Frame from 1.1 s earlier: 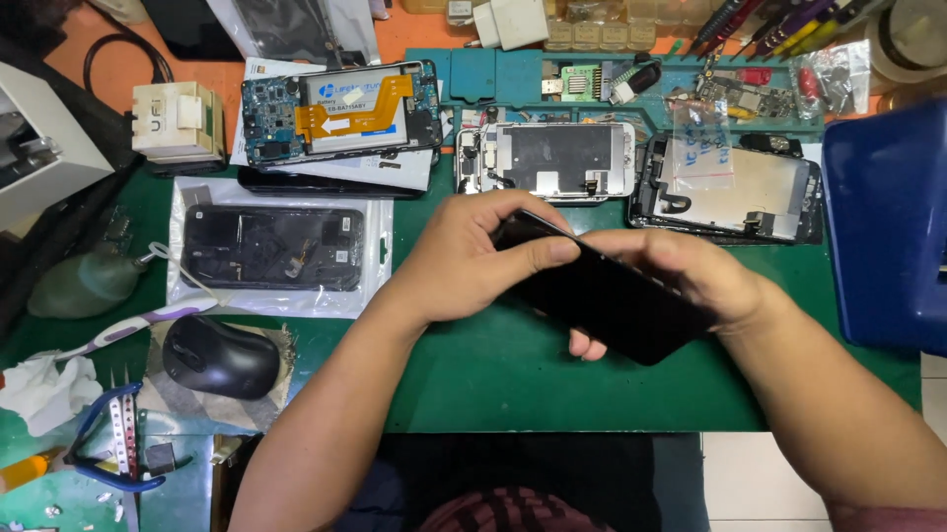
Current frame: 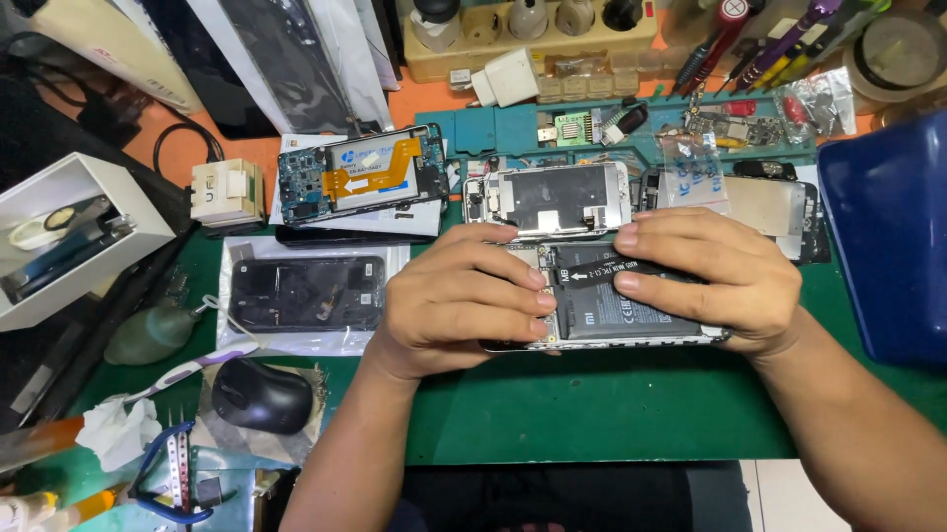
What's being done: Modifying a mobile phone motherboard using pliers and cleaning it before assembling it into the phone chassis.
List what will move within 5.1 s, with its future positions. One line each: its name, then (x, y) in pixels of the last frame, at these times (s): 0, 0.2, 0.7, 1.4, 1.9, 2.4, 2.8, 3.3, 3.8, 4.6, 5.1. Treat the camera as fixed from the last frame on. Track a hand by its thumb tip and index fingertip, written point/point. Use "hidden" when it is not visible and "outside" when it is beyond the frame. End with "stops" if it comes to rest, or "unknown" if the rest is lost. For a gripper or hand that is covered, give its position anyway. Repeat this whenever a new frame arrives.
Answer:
black smartphone with exposed battery: (599, 296) (597, 297) (580, 298) (582, 328) (591, 328) (589, 346) (592, 348) stops
left hand: (515, 334)/(538, 328) (524, 334)/(540, 335) (545, 312)/(523, 285) (563, 342)/(559, 306) (549, 330)/(556, 351) (583, 373)/(568, 349) (588, 374)/(572, 347) (589, 367)/(585, 328) (591, 365)/(584, 343) stops
right hand: (675, 307)/(622, 282) (672, 309)/(619, 283) (605, 349)/(575, 277) (594, 378)/(558, 247) (592, 382)/(557, 252) (606, 363)/(549, 252) (614, 364)/(551, 255) (616, 359)/(552, 259) (614, 362)/(551, 263) stops

